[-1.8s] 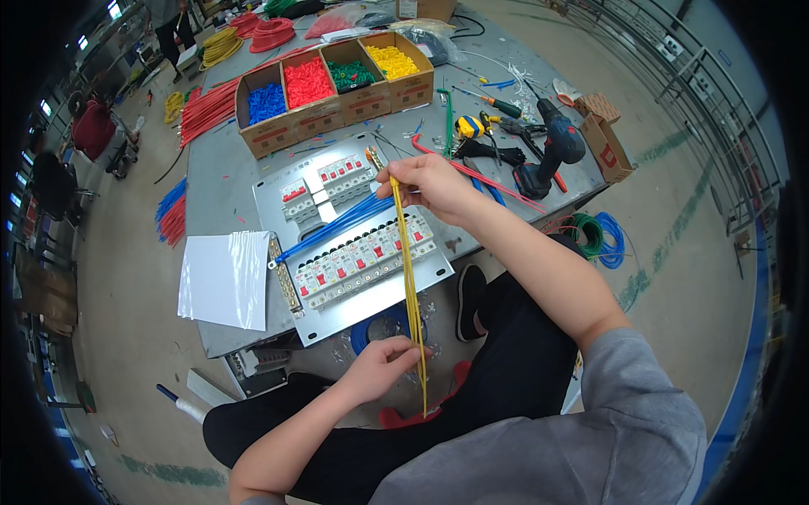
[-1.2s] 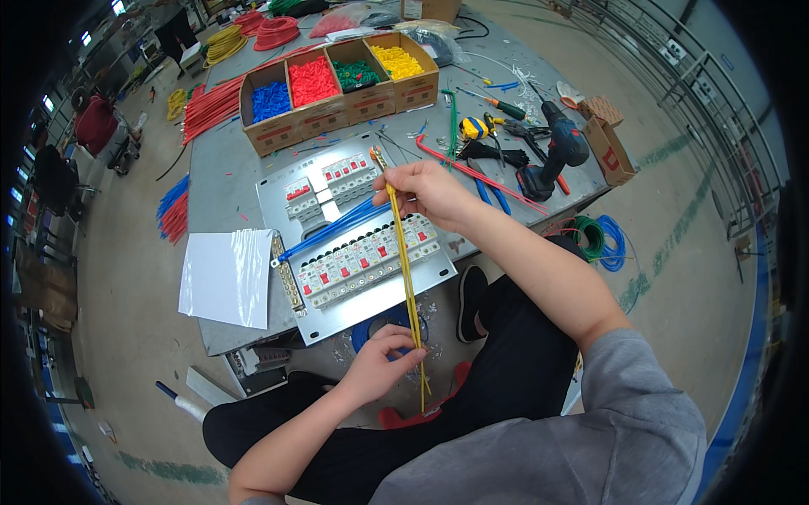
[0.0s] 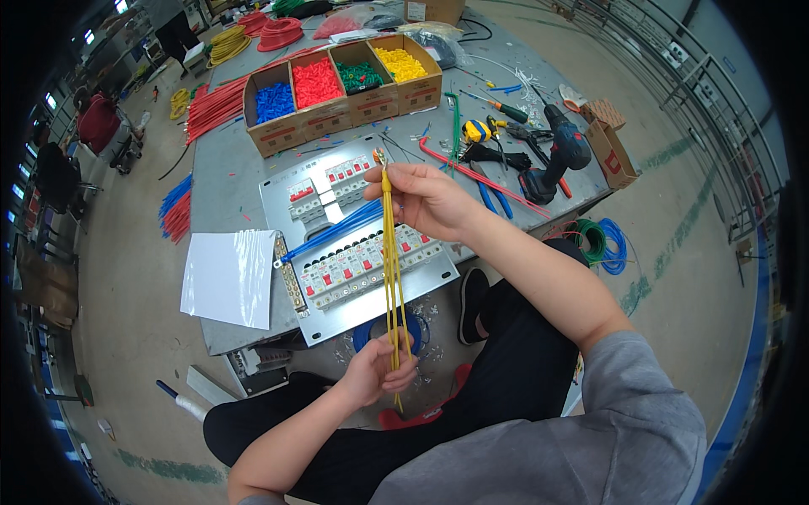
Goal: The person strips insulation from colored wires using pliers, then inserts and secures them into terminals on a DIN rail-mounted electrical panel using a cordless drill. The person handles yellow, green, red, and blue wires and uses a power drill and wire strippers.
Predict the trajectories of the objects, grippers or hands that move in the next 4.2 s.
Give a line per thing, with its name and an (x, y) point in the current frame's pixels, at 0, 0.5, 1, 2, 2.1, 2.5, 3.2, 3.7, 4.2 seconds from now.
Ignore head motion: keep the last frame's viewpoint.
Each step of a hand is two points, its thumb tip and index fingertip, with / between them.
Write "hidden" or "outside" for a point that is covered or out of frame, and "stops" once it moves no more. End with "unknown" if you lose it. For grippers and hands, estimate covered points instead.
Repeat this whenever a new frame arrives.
bundle of yellow wires: (393, 278) (385, 282) (369, 285) (391, 290) (396, 285) (456, 265) (454, 279) stops
left hand: (390, 339)/(408, 351) (380, 307)/(405, 313) (369, 294)/(379, 293) (393, 321)/(388, 322) (400, 352)/(393, 356) (357, 387)/(350, 383) unknown
right hand: (393, 167)/(367, 177) (379, 197)/(360, 207) (380, 190)/(351, 204) (391, 170)/(383, 189) (404, 165)/(394, 182) (460, 163)/(452, 177) (462, 148)/(456, 163) stops

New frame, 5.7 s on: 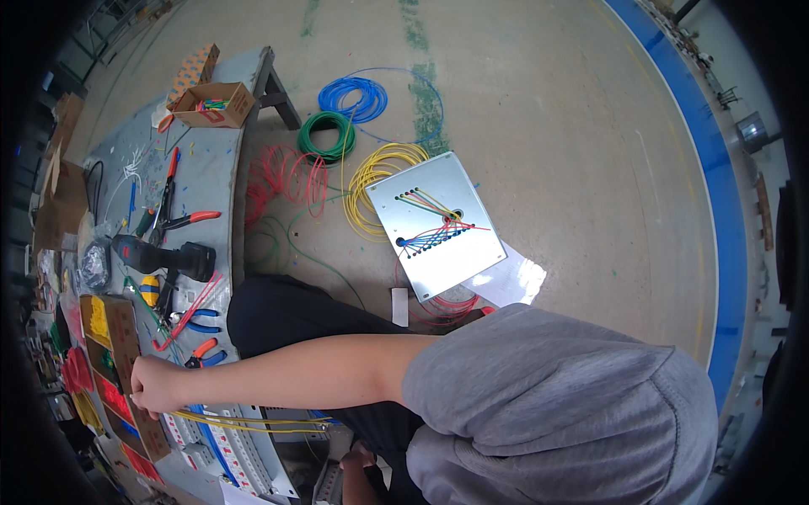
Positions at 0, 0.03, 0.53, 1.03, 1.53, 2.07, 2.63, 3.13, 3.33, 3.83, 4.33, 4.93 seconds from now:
bundle of yellow wires: (240, 424) (240, 424) (241, 424) (241, 423) (247, 431) (275, 454) (276, 457) (273, 458) (268, 448) (264, 495) (228, 494) (239, 501)
right hand: (141, 399)/(151, 409) (141, 399)/(151, 410) (139, 399)/(149, 410) (140, 399)/(150, 410) (143, 406)/(153, 416) (173, 422)/(182, 430) (187, 436)/(196, 437) (184, 431)/(196, 440) (181, 432)/(194, 441) (192, 477)/(201, 484) (178, 477)/(188, 484) (189, 481)/(201, 491)

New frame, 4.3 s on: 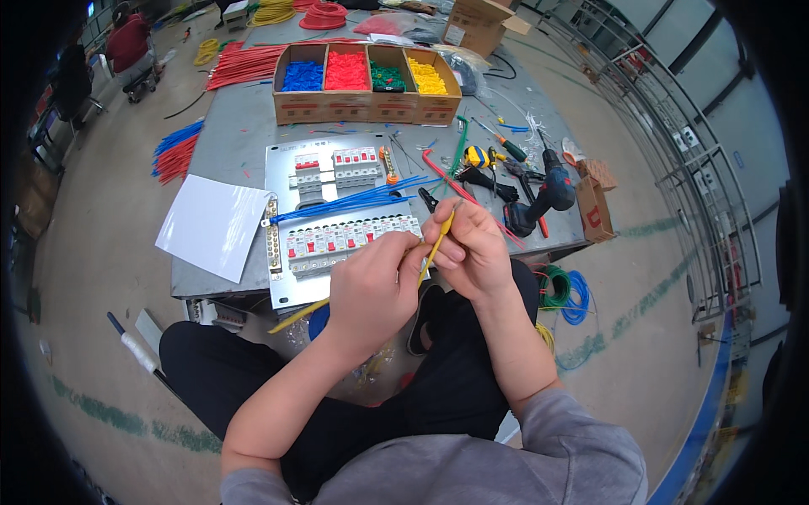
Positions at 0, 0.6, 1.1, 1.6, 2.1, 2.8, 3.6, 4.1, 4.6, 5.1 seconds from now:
bundle of yellow wires: (423, 268) (416, 283) (391, 287) (394, 280) (414, 286) (406, 294) (390, 302) (390, 300) (264, 293) (252, 299)
left hand: (419, 249)/(413, 247) (398, 253)/(388, 252) (375, 266)/(355, 257) (367, 260)/(352, 264) (385, 266)/(381, 258) (377, 276)/(378, 270) (359, 275)/(353, 284) (392, 290)/(369, 257) (374, 303)/(377, 284) (362, 292)/(373, 274)
right hand: (464, 208)/(441, 213) (444, 217)/(423, 226) (406, 233)/(393, 243) (404, 228)/(377, 244) (414, 224)/(394, 236) (406, 236)/(392, 252) (388, 239)/(373, 253) (389, 230)/(370, 239) (420, 248)/(409, 274) (405, 239)/(387, 254)

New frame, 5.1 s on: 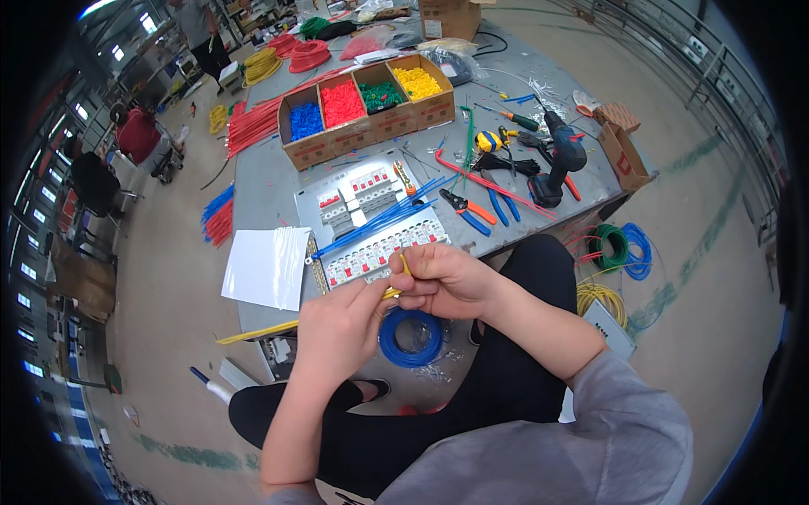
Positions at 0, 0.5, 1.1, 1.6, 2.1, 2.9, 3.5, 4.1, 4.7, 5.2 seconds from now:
bundle of yellow wires: (291, 326) (302, 306) (355, 324) (369, 341) (365, 335) (390, 319) (415, 337) (424, 348) (426, 353) (418, 365)
blue-handled pliers: (501, 201) (501, 201) (501, 201) (495, 193) (511, 204) (431, 283) (436, 322) (433, 339) stops
left hand: (383, 302)/(388, 285) (387, 307)/(381, 303) (350, 338)/(373, 338) (328, 296)/(337, 324) (330, 300)/(338, 327) (391, 320)/(405, 323) (416, 341)/(429, 340) (427, 356)/(430, 354) (429, 357)/(430, 360) (425, 371)/(422, 374)
right hand: (407, 249)/(393, 266) (402, 266)/(399, 285) (437, 205)/(436, 195) (495, 214)/(507, 195) (514, 196)/(522, 209) (425, 292)/(411, 298) (438, 345)/(424, 346) (441, 366)/(434, 362) (443, 365)/(438, 359) (445, 371)/(438, 364)

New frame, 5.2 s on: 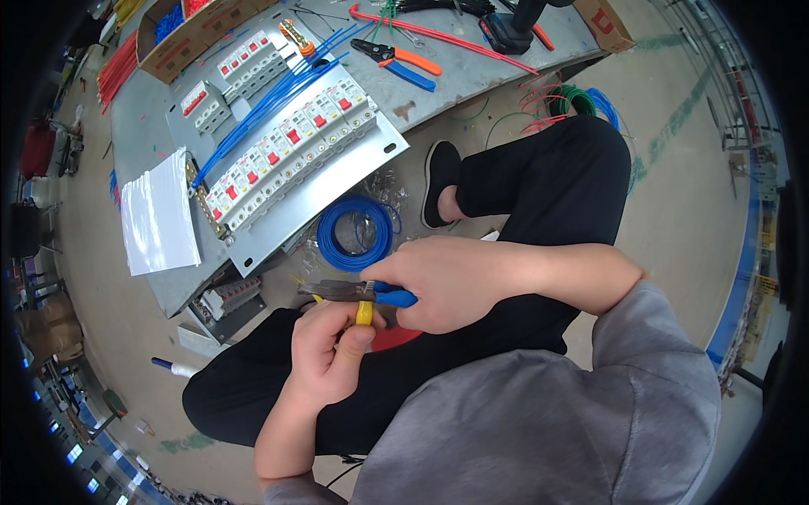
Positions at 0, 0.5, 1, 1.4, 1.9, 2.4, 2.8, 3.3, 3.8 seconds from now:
bundle of yellow wires: (363, 314) (358, 321) (306, 298) (316, 297) (309, 308) (373, 323) (331, 266) (296, 240) (287, 266)
blue-handled pliers: (375, 293) (372, 292) (389, 322) (378, 257) (430, 308) (416, 238) (464, 59) (455, 26) (457, 29)
left hand: (376, 327)/(373, 323) (381, 330)/(369, 314) (390, 348)/(382, 334) (379, 353)/(367, 340) (398, 351)/(393, 341) (377, 343)/(376, 322) (333, 291)/(354, 296) (304, 256)/(325, 249) (251, 257)/(266, 246)
right hand: (407, 314)/(393, 303) (404, 319)/(394, 306) (424, 348)/(391, 340) (402, 302)/(378, 293) (411, 338)/(398, 321) (385, 294)/(395, 292) (462, 93)/(469, 74) (449, 46)/(470, 32) (328, 307)/(323, 282)

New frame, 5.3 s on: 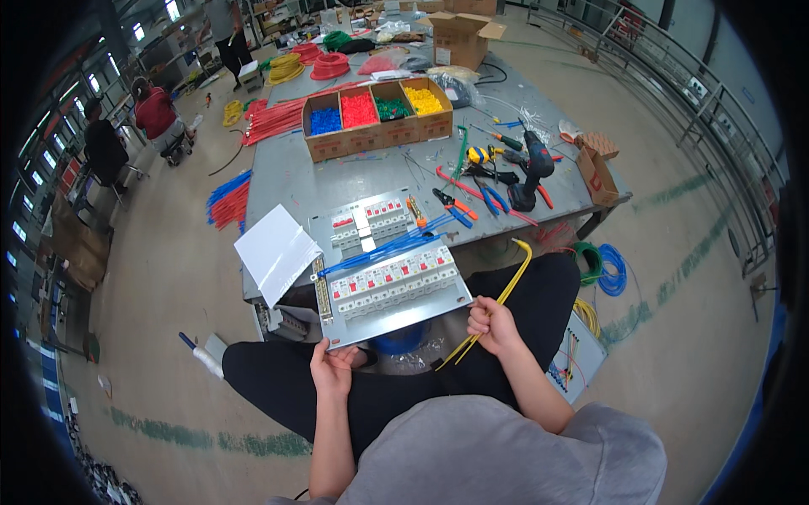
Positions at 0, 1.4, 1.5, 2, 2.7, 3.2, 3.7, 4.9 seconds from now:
bundle of yellow wires: (498, 302) (521, 346) (520, 345) (522, 339) (535, 316) (511, 289) (506, 290) (501, 292)
metal panel with circuit breakers: (386, 263) (403, 295) (403, 296) (404, 293) (402, 286) (403, 288) (403, 290) (399, 283)
glossy white sheet: (278, 252) (296, 264) (297, 265) (302, 244) stops
left hand: (323, 338)/(333, 336) (358, 388)/(367, 404) (359, 389)/(365, 406) (363, 388)/(359, 403) (366, 386)/(362, 409) (333, 340)/(330, 337) (319, 336)/(333, 331) (349, 348)/(340, 340)
right hand: (480, 296)/(478, 310) (513, 348)/(495, 345) (513, 348)/(495, 345) (516, 342)/(499, 347) (534, 309)/(517, 318) (498, 296)/(485, 296) (494, 298)/(487, 298) (499, 311)/(494, 313)

